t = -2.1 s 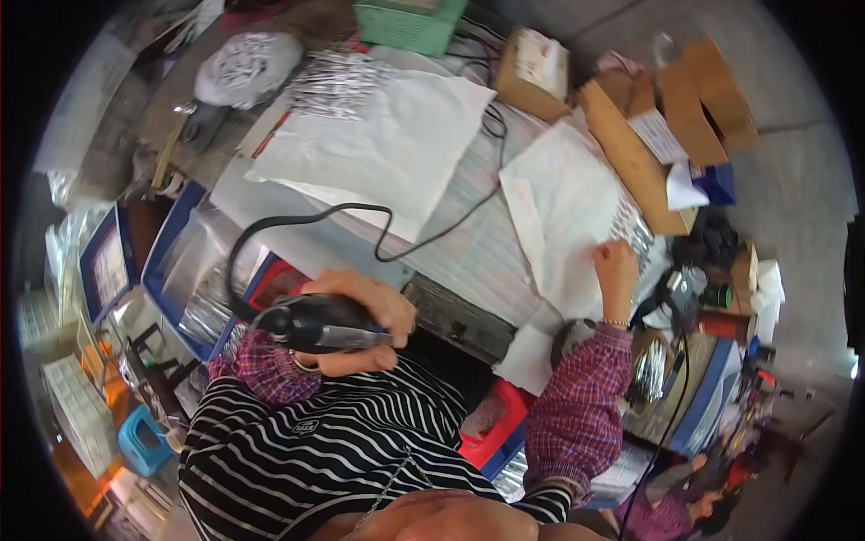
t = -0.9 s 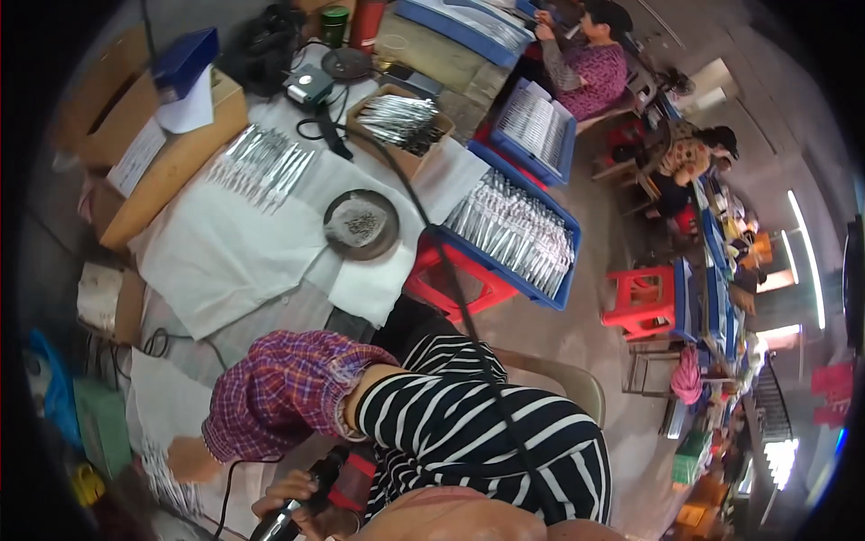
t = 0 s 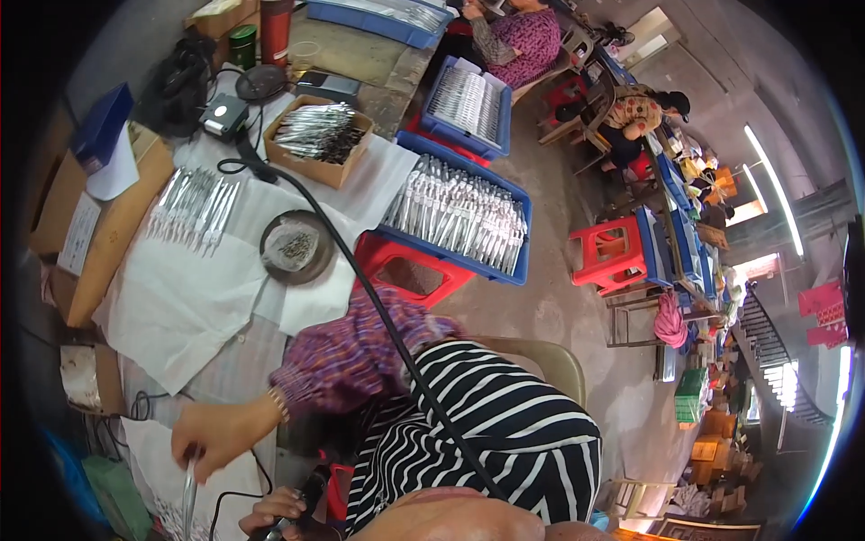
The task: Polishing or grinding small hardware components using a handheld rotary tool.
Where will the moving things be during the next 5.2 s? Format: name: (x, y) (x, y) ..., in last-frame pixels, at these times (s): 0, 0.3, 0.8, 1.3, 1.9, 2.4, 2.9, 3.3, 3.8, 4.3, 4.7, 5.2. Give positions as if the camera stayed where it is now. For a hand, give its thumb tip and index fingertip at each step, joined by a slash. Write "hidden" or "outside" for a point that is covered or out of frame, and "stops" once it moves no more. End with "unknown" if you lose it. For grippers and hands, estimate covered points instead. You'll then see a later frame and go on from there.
black corded rotary tool: (291, 515) (280, 486) (266, 431) (272, 371) (302, 349) (313, 341) (279, 354) (340, 341) (334, 333) (360, 337) (363, 331) (344, 343)
slim metal rod with white end: (189, 490) (256, 350) (328, 338) (338, 333) (330, 338) stops
right hand: (208, 484)/(194, 469) (256, 358)/(241, 342) (330, 342)/(320, 342) (347, 339)/(329, 331) (338, 342)/(340, 351) (338, 341)/(343, 352) stops

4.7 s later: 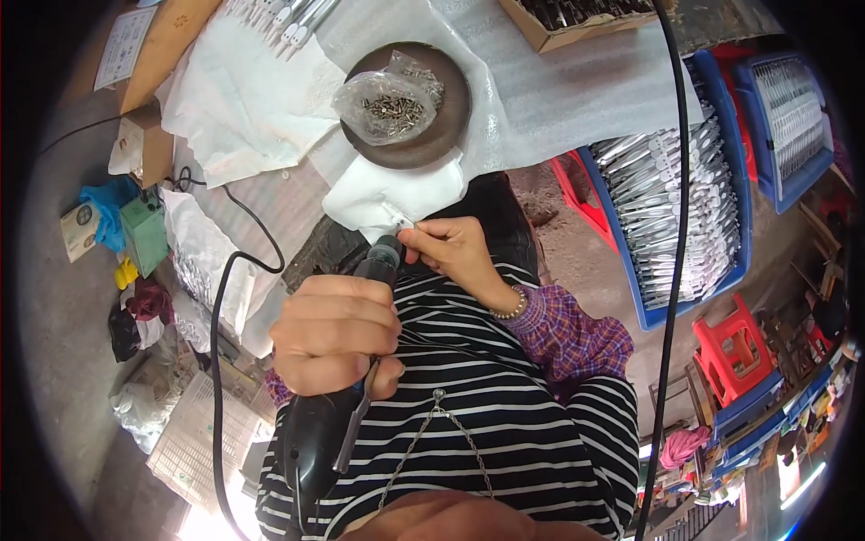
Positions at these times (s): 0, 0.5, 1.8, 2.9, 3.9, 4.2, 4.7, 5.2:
black corded rotary tool: (335, 379) (305, 375) (338, 369) (231, 390) (277, 359) (287, 368) (284, 373) (265, 376)
slim metal rod with white end: (400, 220) (401, 215) (400, 218) (260, 52) hidden hidden hidden hidden
slim metal rod with white end: hidden hidden hidden hidden hidden hidden (215, 283) (187, 284)
left hand: (408, 356)/(364, 362) (370, 359)/(318, 351) (413, 338)/(369, 345) (250, 390)/(226, 370) (295, 359)/(277, 352) (302, 374)/(287, 363) (293, 377)/(283, 364) (289, 378)/(268, 361)
right hand: (402, 235)/(408, 257) (404, 228)/(408, 249) (403, 231)/(407, 254) (268, 46)/(259, 38) (200, 165)/(195, 178) (213, 263)/(208, 265) (222, 274)/(214, 270) (189, 285)/(179, 272)

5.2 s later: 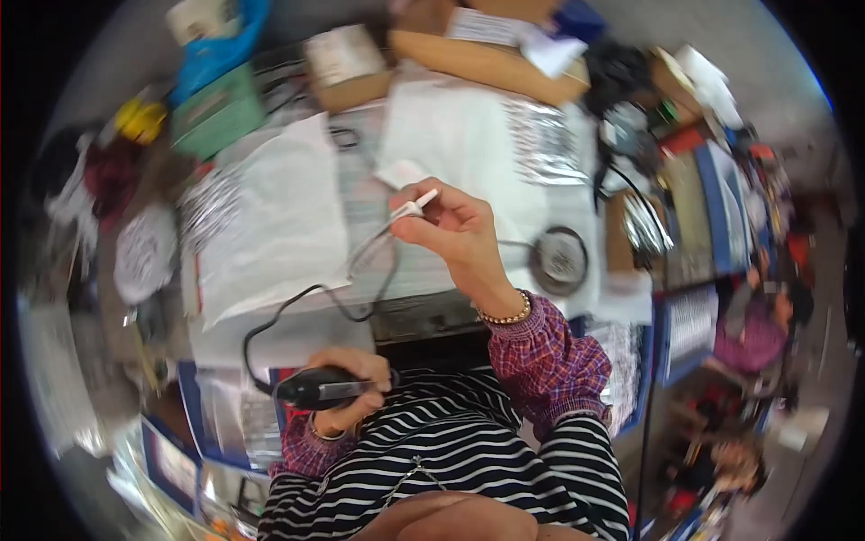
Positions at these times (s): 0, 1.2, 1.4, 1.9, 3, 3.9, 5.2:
black corded rotary tool: (331, 388) (508, 313) (504, 321) (535, 320) (594, 388) (593, 381) (584, 393)
slim metal rod with white end: (392, 226) (504, 329) (506, 333) (504, 327) (503, 333) (503, 330) (507, 326)
left hand: (383, 400)/(360, 372) (522, 344)/(524, 312) (512, 352)/(514, 315) (549, 349)/(545, 308) (599, 393)/(594, 386) (589, 393)/(599, 375) (588, 394)/(605, 370)
right hand: (399, 230)/(396, 208) (505, 336)/(494, 347) (508, 338)/(496, 347) (507, 338)/(496, 347) (505, 343)/(497, 361) (505, 340)/(496, 357) (508, 337)/(498, 354)

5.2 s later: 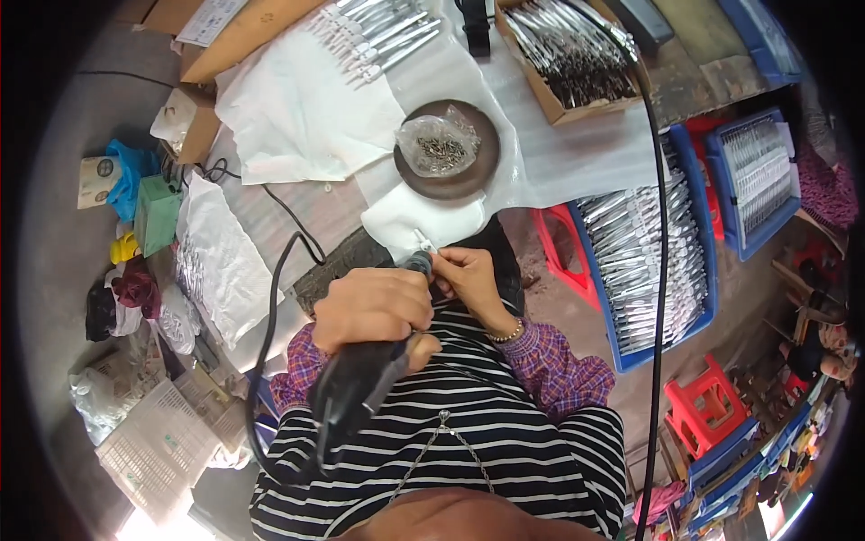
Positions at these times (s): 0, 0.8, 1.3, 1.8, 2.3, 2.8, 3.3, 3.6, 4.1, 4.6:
black corded rotary tool: (369, 362) (234, 374) (245, 357) (260, 372) (262, 379) (262, 377) (255, 376) (244, 339) (274, 285) (295, 275)
slim metal rod with white end: (424, 243) (382, 69) hidden hidden hidden hidden hidden hidden hidden hidden
slim metal rod with white end: hidden hidden hidden hidden (206, 280) (207, 285) (197, 270) (359, 211) (417, 252) (428, 249)
left hand: (433, 347)/(402, 327) (262, 373)/(242, 350) (279, 350)/(251, 334) (280, 367)/(262, 359) (275, 379)/(262, 368) (273, 375)/(264, 364) (278, 373)/(261, 361) (266, 345)/(255, 320) (308, 289)/(291, 263) (336, 284)/(318, 254)
right hand: (427, 256)/(427, 278) (392, 52)/(390, 45) (367, 43)/(354, 41) (213, 224)/(203, 240) (219, 263)/(210, 261) (217, 275)/(211, 268) (200, 256)/(196, 239) (354, 218)/(351, 209) (411, 261)/(407, 267) (425, 254)/(420, 260)

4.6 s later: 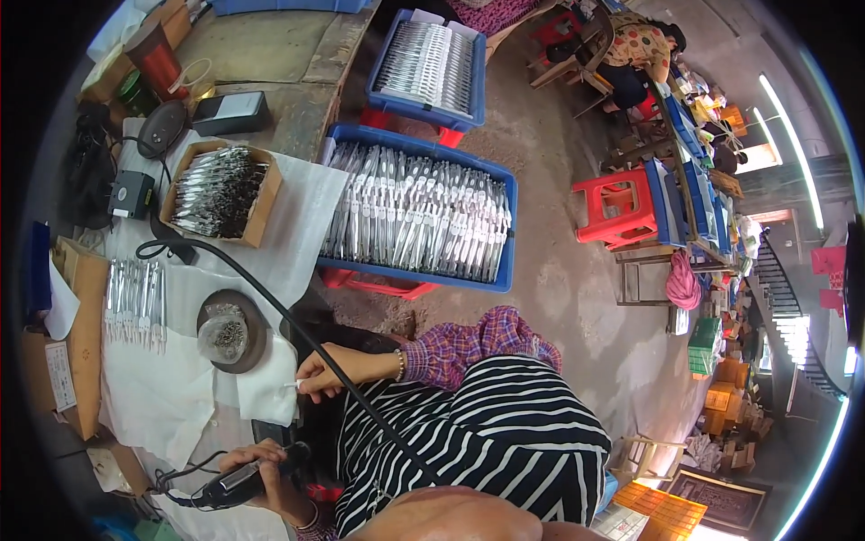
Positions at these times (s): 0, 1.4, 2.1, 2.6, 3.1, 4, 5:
black corded rotary tool: (246, 479) (247, 472) (251, 465) (255, 468) (259, 457) (247, 455) (256, 457)
left hand: (268, 460)/(243, 455) (267, 454)/(246, 448) (269, 445)/(250, 442) (272, 449)/(252, 445) (277, 435)/(258, 434) (263, 441)/(255, 440) (270, 441)/(266, 443)
right hand: (299, 390)/(305, 396) (306, 391)/(309, 396) (309, 389)/(311, 396) (307, 396)/(308, 399) (308, 384)/(311, 392) (293, 379)/(297, 379) unknown

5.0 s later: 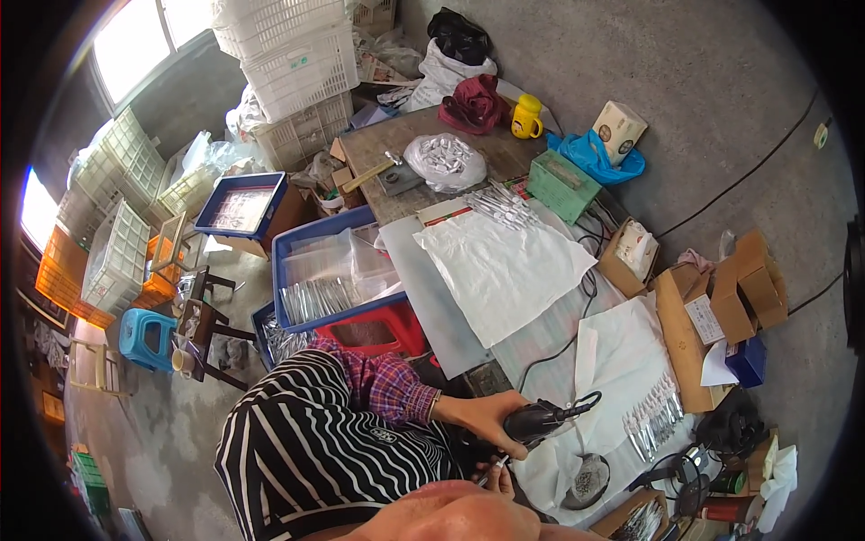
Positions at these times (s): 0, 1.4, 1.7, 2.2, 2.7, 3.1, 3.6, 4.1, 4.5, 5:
black corded rotary tool: (527, 425) (531, 426) (535, 426) (525, 431) (510, 433) (501, 432) (539, 447) (527, 465) (520, 465) (560, 502)
slim metal rod with white end: hidden (497, 469) (503, 462) (497, 465) (484, 465) (478, 477) (503, 480) (501, 471) stops
left hand: (524, 456)/(523, 442) (529, 458)/(527, 445) (528, 458)/(528, 445) (519, 461)/(519, 446) (503, 464)/(504, 448) (498, 468)/(507, 450) (520, 480)/(533, 469) (505, 489)/(528, 476) (500, 486)/(520, 471) (528, 527)/(572, 497)

